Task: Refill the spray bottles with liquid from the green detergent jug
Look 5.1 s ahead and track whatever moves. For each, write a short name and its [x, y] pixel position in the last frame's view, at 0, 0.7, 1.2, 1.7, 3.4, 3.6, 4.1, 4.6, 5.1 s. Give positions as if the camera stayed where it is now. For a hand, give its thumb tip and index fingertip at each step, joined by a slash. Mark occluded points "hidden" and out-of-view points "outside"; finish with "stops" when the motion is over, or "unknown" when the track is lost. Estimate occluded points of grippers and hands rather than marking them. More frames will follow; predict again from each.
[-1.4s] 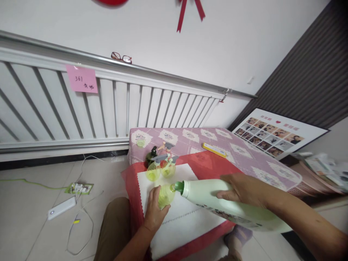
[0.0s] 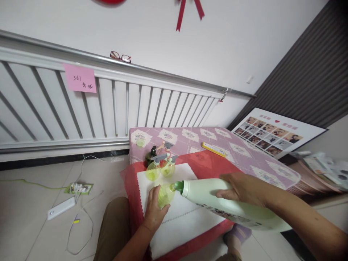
pale green detergent jug: [237, 204] [236, 204] [237, 204] hidden [199, 180] stops
grey trigger spray head: hidden hidden hidden hidden [204, 187] [212, 185] [245, 181] [219, 181] [183, 182]

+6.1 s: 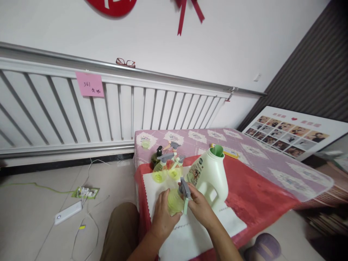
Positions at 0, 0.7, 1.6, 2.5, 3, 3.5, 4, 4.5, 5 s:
yellow-green spray bottle: [175, 201] [174, 204] [174, 204] [173, 204] [173, 203] [173, 203] [173, 203] [173, 203] [177, 210]

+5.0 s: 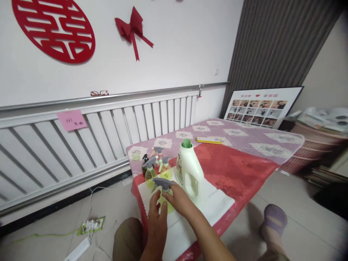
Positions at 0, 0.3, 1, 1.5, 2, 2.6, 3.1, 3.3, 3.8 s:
left hand: [163, 201]/[159, 191] [169, 191]/[162, 183] [168, 188]/[167, 182] [168, 188]/[167, 183] [167, 189]/[166, 184] stops
right hand: [164, 192]/[160, 185] [164, 192]/[161, 187] [165, 195]/[167, 188] [165, 197]/[167, 189] [166, 197]/[168, 188] [165, 198]/[168, 189] [170, 191]/[169, 183] [166, 191]/[165, 181] [166, 187]/[166, 187]

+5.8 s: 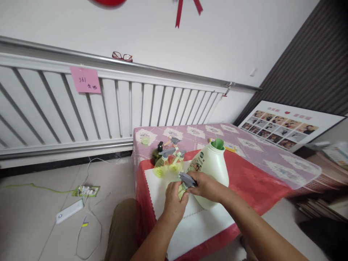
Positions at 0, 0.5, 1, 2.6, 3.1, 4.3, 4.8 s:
yellow-green spray bottle: [182, 194] [182, 194] [181, 194] hidden [185, 201] stops
right hand: [190, 190]/[188, 187] [188, 190]/[188, 186] [186, 188]/[187, 186] [183, 187]/[183, 186] [179, 198]/[181, 183] stops

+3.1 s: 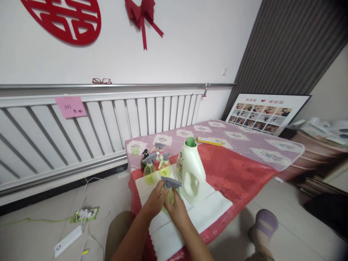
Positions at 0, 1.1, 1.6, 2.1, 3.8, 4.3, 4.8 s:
left hand: [168, 188]/[170, 185] [166, 192]/[167, 185] [169, 190]/[170, 183] [162, 185]/[162, 177] [170, 202]/[160, 184] unknown
right hand: [164, 198]/[166, 184] [165, 200]/[166, 184] [165, 200]/[167, 183] [164, 199]/[168, 184] [166, 189]/[166, 179] stops

